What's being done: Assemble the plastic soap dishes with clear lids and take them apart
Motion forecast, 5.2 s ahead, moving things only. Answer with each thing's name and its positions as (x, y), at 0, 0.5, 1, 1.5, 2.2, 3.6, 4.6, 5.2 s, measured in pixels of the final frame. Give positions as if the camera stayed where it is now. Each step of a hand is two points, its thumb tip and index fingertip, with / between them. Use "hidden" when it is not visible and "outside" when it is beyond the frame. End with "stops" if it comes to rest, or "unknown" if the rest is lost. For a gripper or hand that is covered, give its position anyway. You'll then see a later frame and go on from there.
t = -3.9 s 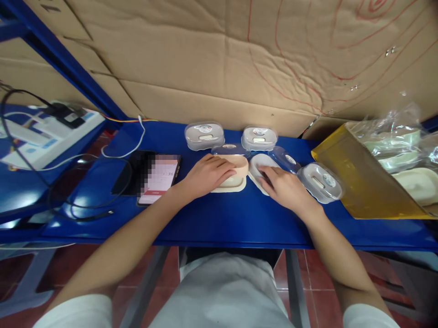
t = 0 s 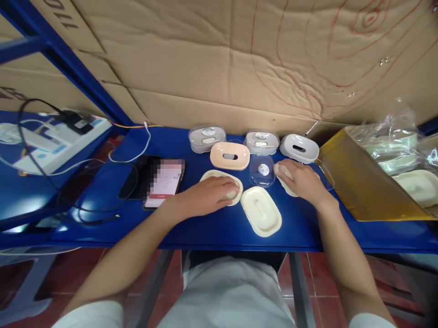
peach slotted soap tray: (230, 156) (230, 156) (230, 156) (230, 156) (230, 156) (230, 156) (230, 156) (237, 144)
grey slotted soap tray: (300, 148) (300, 148) (300, 148) (300, 148) (294, 144) (304, 138) stops
grey slotted soap tray: (261, 144) (261, 144) (261, 144) (261, 144) (261, 144) (261, 144) (276, 126) (266, 147)
cream soap dish base: (222, 187) (239, 185) (242, 183) (242, 179) (241, 178) (238, 165) (250, 159) (250, 159)
cream soap dish base: (261, 210) (261, 210) (261, 210) (273, 212) (297, 175) stops
clear lid with sticker: (261, 139) (261, 139) (261, 139) (261, 139) (261, 139) (259, 163) (245, 159) (267, 164)
left hand: (235, 198)/(242, 195) (245, 201)/(255, 192) (238, 198)/(240, 179) (240, 192)/(237, 178) (242, 188)/(242, 176) (236, 184)/(245, 173) (241, 190)/(244, 157) (250, 149)/(249, 144)
right hand: (278, 172)/(277, 164) (250, 219)/(243, 180) (271, 196)/(266, 180) (269, 211)/(261, 201) (288, 151)/(285, 145) (261, 178)/(249, 158) (282, 123)/(276, 131) (271, 142)/(267, 142)

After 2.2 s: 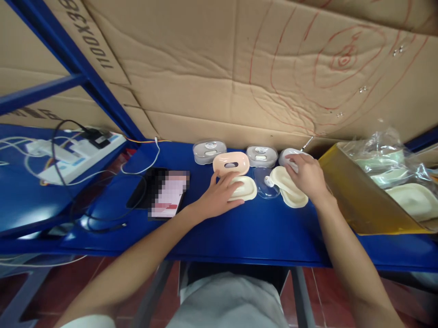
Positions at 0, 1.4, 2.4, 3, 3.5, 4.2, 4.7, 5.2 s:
peach slotted soap tray: (231, 164) (231, 164) (231, 164) (238, 157) (231, 159) stops
grey slotted soap tray: (291, 158) (299, 153) stops
grey slotted soap tray: (261, 157) (261, 157) (273, 143) (264, 161) (268, 163) stops
grey slotted soap tray: (209, 152) (209, 152) (209, 152) (209, 152) (210, 151) (236, 159) (259, 147) (280, 136)
cream soap dish base: (241, 189) (238, 184) (245, 176) stops
cream soap dish base: hidden hidden hidden hidden hidden (247, 156) (271, 142) (296, 128)
clear lid with sticker: (261, 152) (257, 175) (245, 172) (264, 177) stops
clear lid with sticker: (209, 148) (209, 148) (209, 148) (209, 148) (208, 148) (224, 161) (236, 171) (247, 151)
left hand: (242, 199)/(242, 187) (237, 195)/(245, 184) (241, 201)/(244, 169) (249, 162)/(248, 158) (210, 163)/(209, 141) (234, 179)/(222, 147) (242, 182)/(231, 154) (255, 160)/(248, 142)
right hand: (285, 164)/(283, 159) (259, 189)/(249, 171) (278, 139)/(273, 146) (269, 156)/(266, 156) (222, 209)/(221, 203) (237, 165)/(235, 147) unknown

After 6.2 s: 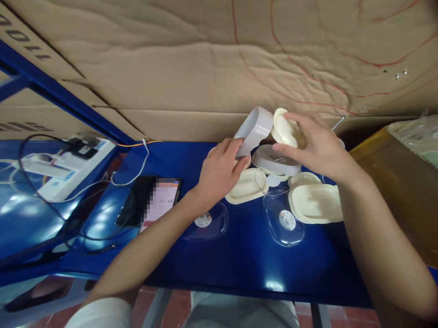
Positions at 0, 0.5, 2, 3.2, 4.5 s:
grey slotted soap tray: (252, 132) (245, 144) (242, 142) stops
cream soap dish base: (317, 202) (317, 202) (317, 202) (312, 218) (232, 230)
cream soap dish base: (285, 130) (290, 144) stops
clear lid with sticker: (284, 219) (284, 219) (284, 219) (284, 219) (278, 226)
clear lid with sticker: (205, 221) (205, 221) (324, 148) (332, 185) (332, 185)
left hand: (246, 157)/(246, 146) (230, 154)/(240, 143) (227, 224)/(241, 217) (235, 237)/(247, 233) (225, 257)/(234, 222)
right hand: (274, 144)/(282, 118) (223, 224)/(219, 212) (342, 153)/(349, 138) (311, 252)/(301, 230) (285, 227)/(269, 220)

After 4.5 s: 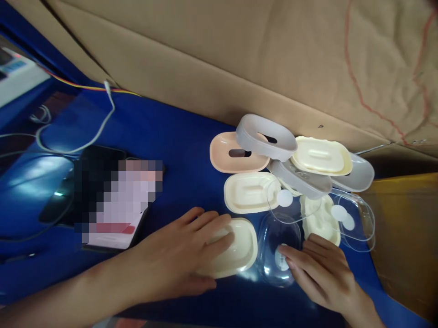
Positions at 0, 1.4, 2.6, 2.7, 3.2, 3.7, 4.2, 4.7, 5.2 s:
grey slotted soap tray: (266, 138) (266, 138) (270, 140) (274, 139) (225, 241) (228, 243) (222, 243) (224, 247) (258, 261)
clear lid with sticker: (281, 249) (282, 261) (298, 306) (302, 312) (297, 306) (309, 300) (309, 300) (319, 317) (273, 279)
left hand: (213, 278)/(233, 240) (205, 257)/(235, 237) (250, 149)/(261, 139) (251, 152)/(260, 144) (191, 277)/(210, 270) (204, 272)/(218, 266) (204, 269)/(212, 251) (208, 271)/(208, 238) (241, 283)/(239, 242)
right hand: (294, 258)/(280, 249) (295, 280)/(273, 249) (286, 268)/(274, 262) (287, 268)/(276, 262) (270, 271)/(263, 260) (260, 271)/(247, 254) (306, 285)/(288, 257) (306, 306)/(290, 255) (275, 282)/(269, 242)

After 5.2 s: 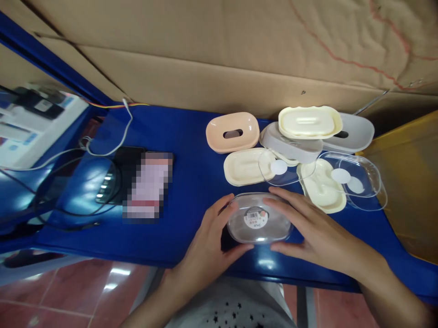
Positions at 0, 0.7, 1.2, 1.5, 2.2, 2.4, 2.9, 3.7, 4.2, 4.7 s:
peach slotted soap tray: (232, 132) (232, 132) (232, 132) (232, 132) (232, 132) (232, 132) (232, 132) (242, 125) (239, 183) (250, 197)
grey slotted soap tray: (257, 220) (256, 222) (212, 212) (206, 182) (188, 132) stops
cream soap dish base: (249, 167) (249, 167) (249, 167) (249, 167) (249, 167) (252, 159) (237, 187) (235, 189) (235, 189) (251, 208)
cream soap dish base: hidden hidden (215, 208) (207, 183) (192, 142) (188, 132) stops
clear lid with sticker: (258, 218) (256, 219) (208, 212) (202, 181) (183, 125) stops
left hand: (247, 241)/(237, 204) (244, 244)/(239, 202) (199, 231)/(193, 203) (182, 200)/(193, 182) (212, 153)/(207, 129) (245, 196)/(248, 177) (235, 206)/(240, 190) (238, 150)/(250, 105) (244, 198)/(236, 169) (249, 212)/(256, 181)
right hand: (276, 239)/(264, 202) (274, 238)/(260, 206) (280, 221)/(268, 201) (276, 217)/(263, 203) (283, 197)/(276, 178) (285, 196)/(277, 178) (291, 194)/(284, 177) (284, 204)/(273, 190) (280, 197)/(273, 180) (277, 204)/(264, 185)

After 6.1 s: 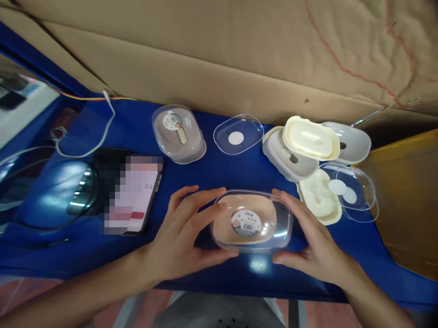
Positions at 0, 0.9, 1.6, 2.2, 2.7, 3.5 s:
peach slotted soap tray: (243, 221) (243, 213) (214, 172) (209, 173) stops
grey slotted soap tray: (291, 157) (291, 157) (288, 165) (267, 195) stops
cream soap dish base: (243, 231) (243, 222) (213, 182) (209, 182) stops
cream soap dish base: (311, 138) (311, 138) (311, 138) (311, 138) (289, 151) (251, 254)
clear lid with sticker: (250, 221) (243, 212) (212, 170) (207, 169) stops
left hand: (238, 246)/(228, 206) (231, 231)/(225, 191) (241, 223)/(259, 205) (240, 215)/(250, 200) (240, 219)/(249, 210) (214, 260)/(232, 223)
right hand: (275, 260)/(283, 194) (267, 238)/(264, 199) (290, 198)/(286, 184) (285, 224)/(277, 214) (299, 179)/(288, 173) (289, 235)/(285, 241)

